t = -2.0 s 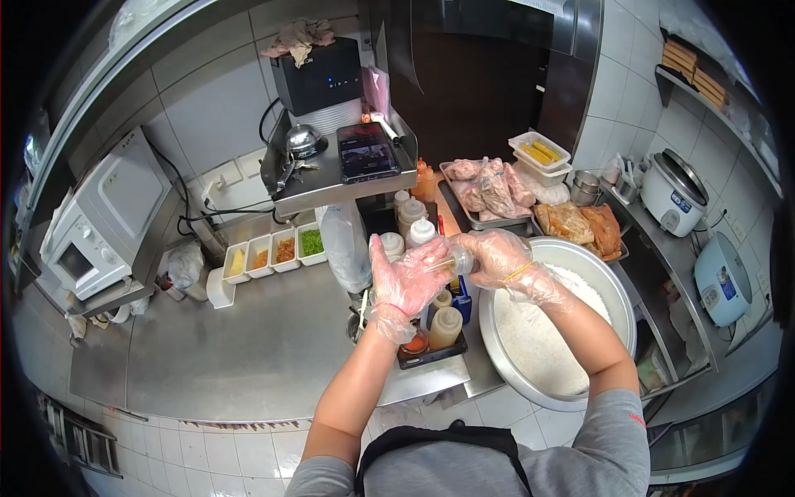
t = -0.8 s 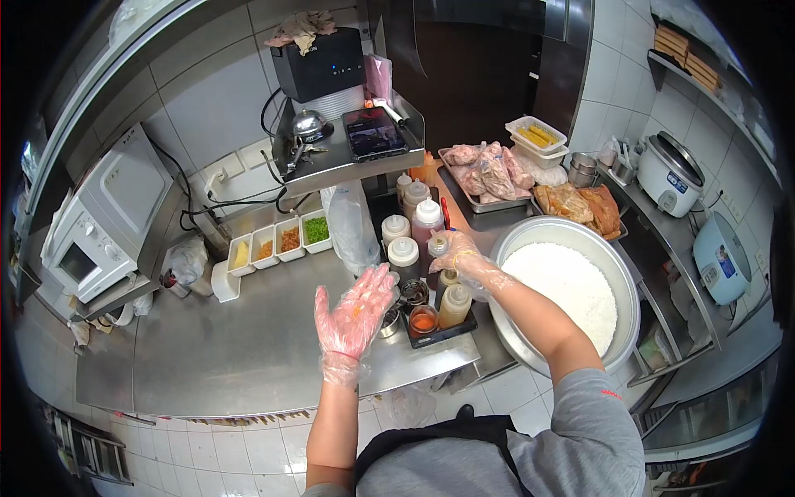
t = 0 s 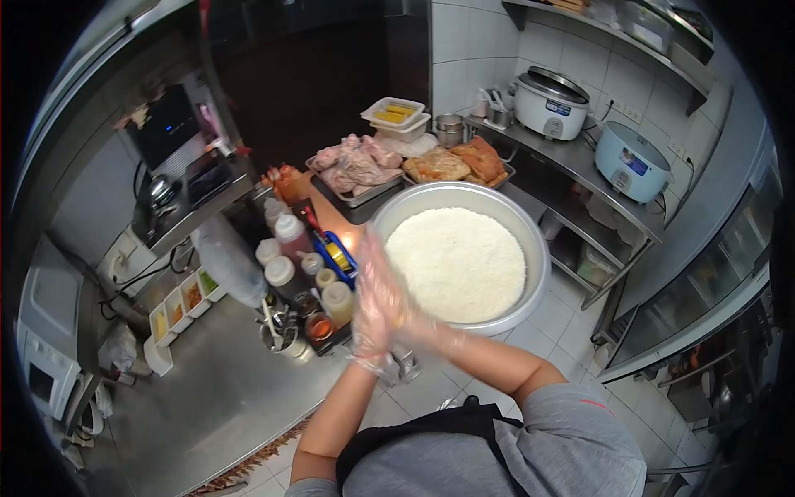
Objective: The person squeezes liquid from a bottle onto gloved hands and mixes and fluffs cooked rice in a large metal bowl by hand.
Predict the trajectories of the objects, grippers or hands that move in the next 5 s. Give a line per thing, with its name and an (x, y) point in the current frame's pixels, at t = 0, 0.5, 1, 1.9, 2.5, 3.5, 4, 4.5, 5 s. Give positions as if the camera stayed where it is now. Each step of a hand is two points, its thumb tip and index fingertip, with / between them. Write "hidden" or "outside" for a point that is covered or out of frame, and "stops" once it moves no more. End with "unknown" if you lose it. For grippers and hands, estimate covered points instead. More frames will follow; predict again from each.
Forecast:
left hand: (361, 280)/(370, 251) (401, 213)/(380, 204) (388, 215)/(377, 209) (434, 193)/(423, 215) (452, 211)/(438, 212) (439, 259)/(401, 262) (439, 231)/(427, 236) (421, 283)/(402, 294) (473, 269)/(442, 252)
right hand: (368, 274)/(371, 235) (466, 223)/(466, 217) (428, 213)/(434, 215) (440, 222)/(432, 210) (461, 242)/(448, 219) (448, 251)/(425, 227) (456, 247)/(447, 243) (495, 279)/(462, 257) (447, 254)/(429, 242)

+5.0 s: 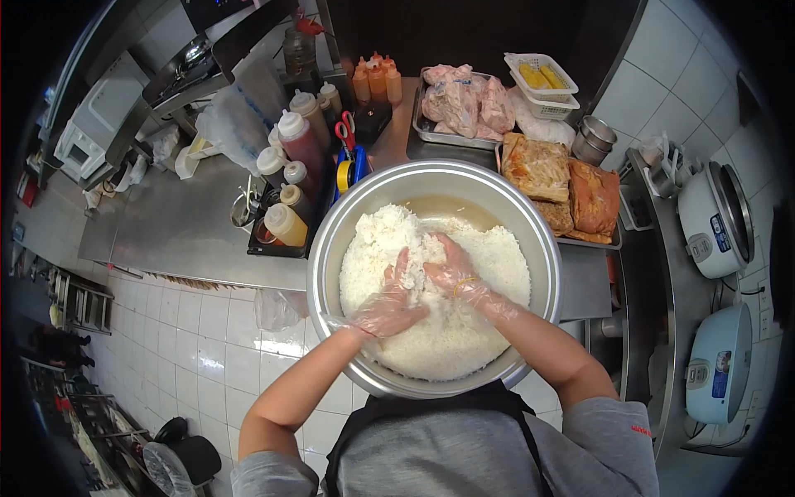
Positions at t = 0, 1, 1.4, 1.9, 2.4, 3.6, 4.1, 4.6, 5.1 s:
left hand: (423, 310)/(417, 261) (403, 256)/(404, 217) (441, 270)/(415, 235) (414, 261)/(424, 239) (418, 278)/(415, 244) (408, 270)/(390, 236) (444, 290)/(439, 226) (431, 251)/(427, 252) (448, 271)/(443, 233)
right hand: (417, 269)/(421, 239) (485, 348)/(471, 281) (426, 301)/(448, 237) (431, 267)/(433, 245) (454, 312)/(454, 255) (490, 301)/(496, 234) (432, 285)/(429, 231) (469, 277)/(473, 242) (501, 233)/(505, 235)

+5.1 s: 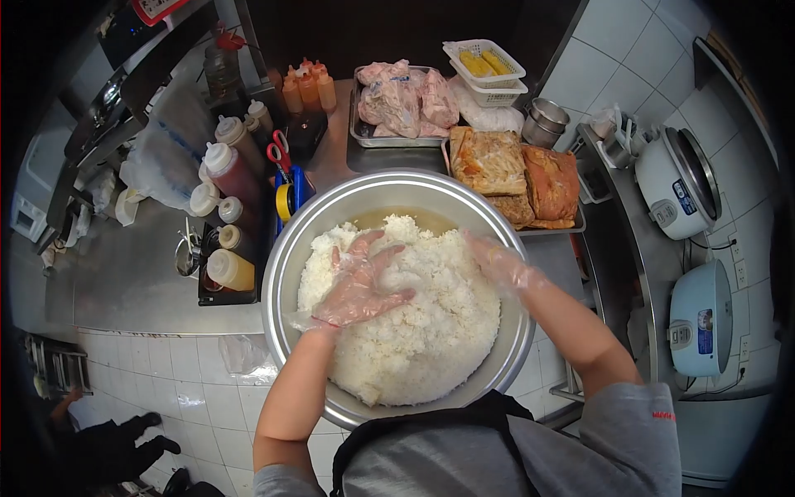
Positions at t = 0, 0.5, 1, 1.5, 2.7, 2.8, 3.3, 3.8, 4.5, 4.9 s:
cooked white rice: (400, 311) (395, 309) (391, 314) (395, 319) (382, 316) (382, 316) (372, 321) (378, 318) (381, 312) (386, 319)
left hand: (412, 298)/(399, 255) (386, 272)/(381, 243) (405, 246)/(402, 224) (427, 286)/(404, 251) (359, 296)/(351, 276) (342, 308)/(334, 276) (345, 338)/(365, 284) (345, 291)/(358, 270) (340, 315)/(361, 277) (369, 291)/(372, 262)
right hand: (462, 243)/(465, 241) (440, 226)/(434, 240) (413, 302)/(419, 249) (416, 341)/(443, 276) (399, 332)/(407, 278) (400, 351)/(393, 292) (371, 325)/(390, 279) (425, 319)/(429, 299) (370, 319)/(357, 283) (377, 308)/(386, 295)

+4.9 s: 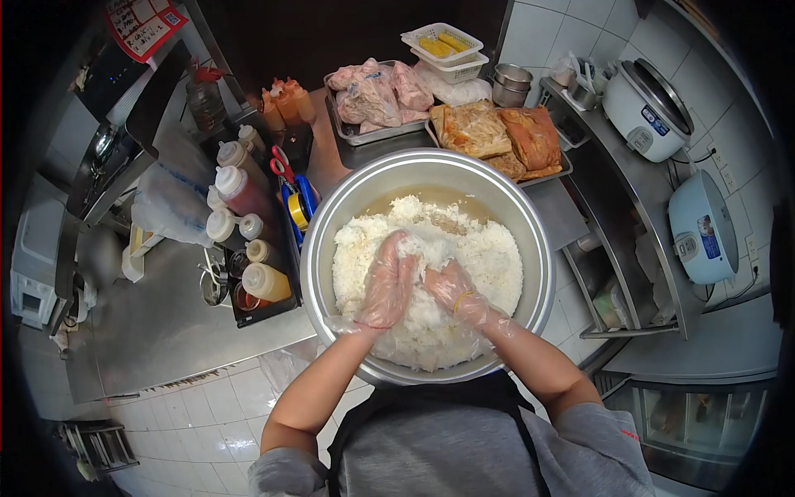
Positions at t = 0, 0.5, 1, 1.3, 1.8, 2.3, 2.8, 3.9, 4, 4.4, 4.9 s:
left hand: (408, 259)/(404, 233) (393, 306)/(374, 254) (411, 309)/(412, 267) (401, 292)/(396, 282) (378, 293)/(363, 244) (406, 282)/(414, 256) (399, 280)/(396, 270) (397, 251)/(391, 265) (397, 251)/(385, 266) (384, 246)/(360, 222) (440, 273)/(421, 228)
right hand: (415, 278)/(418, 265) (466, 315)/(476, 252) (412, 309)/(404, 264) (424, 279)/(422, 256) (380, 297)/(369, 259) (413, 284)/(413, 264) (388, 213)/(388, 200) (409, 288)/(408, 268) (428, 297)/(430, 268) (474, 322)/(490, 253) (439, 290)/(433, 233)

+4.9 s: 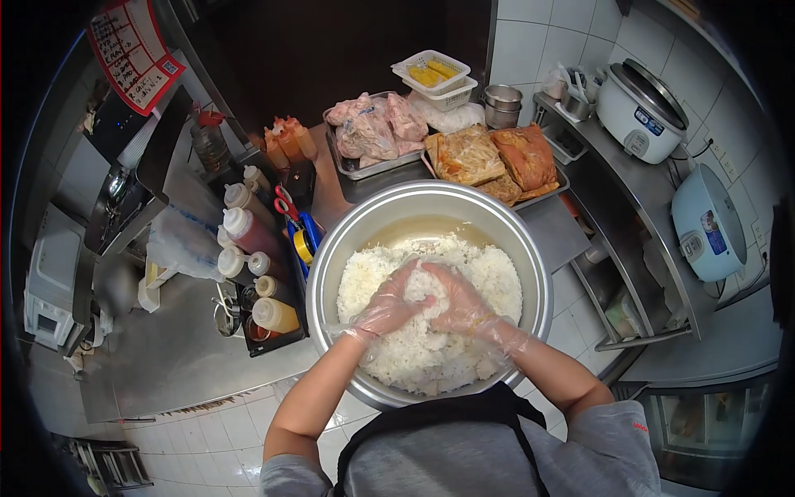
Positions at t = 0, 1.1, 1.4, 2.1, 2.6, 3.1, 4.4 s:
left hand: (434, 301)/(416, 259) (386, 358)/(368, 299) (402, 298)/(377, 258) (398, 349)/(385, 297) (430, 329)/(431, 280) (420, 249)/(417, 231) (342, 268)/(342, 261)
right hand: (436, 318)/(426, 264) (435, 357)/(401, 356) (423, 278)/(410, 261) (442, 295)/(420, 294) (484, 334)/(461, 280) (446, 254)/(441, 233) (359, 253)/(368, 257)

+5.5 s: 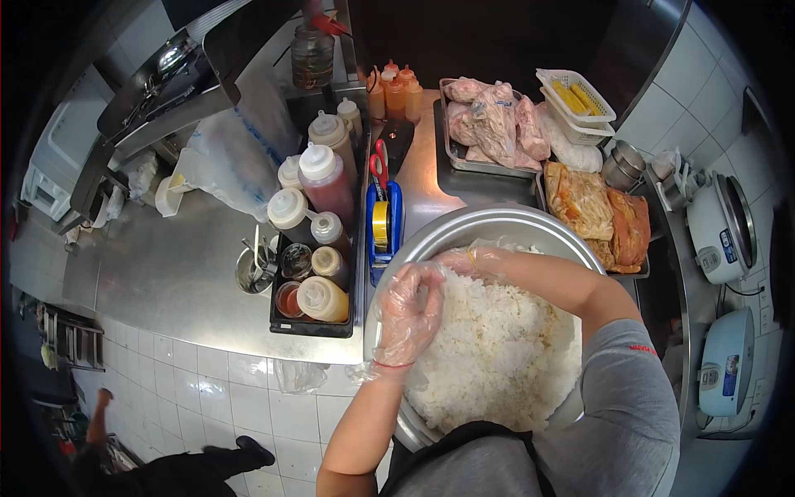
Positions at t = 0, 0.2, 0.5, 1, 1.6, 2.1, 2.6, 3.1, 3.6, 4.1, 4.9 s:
cooked white rice: (488, 348) (490, 349) (498, 353) (514, 373) (520, 371) (531, 378) (522, 366) (520, 369) (529, 370) (521, 358) (517, 359)
left hand: (436, 276)/(436, 274) (429, 271)/(431, 264) (452, 290)/(450, 306) (523, 386)/(492, 340) (546, 377)/(542, 336) (536, 344)/(526, 331) (510, 368)/(543, 350) (527, 327)/(518, 306) (576, 372)/(570, 324) (556, 308)/(534, 297) (474, 327)/(460, 294)
right hand: (434, 275)/(431, 277) (444, 280)/(435, 276) (466, 369)/(459, 353) (509, 396)/(542, 327) (532, 348)/(538, 314) (555, 364)/(542, 355) (516, 427)/(495, 408) (557, 363)/(557, 322) (558, 316)/(534, 308) (500, 341)/(503, 330) (515, 377)/(534, 305)

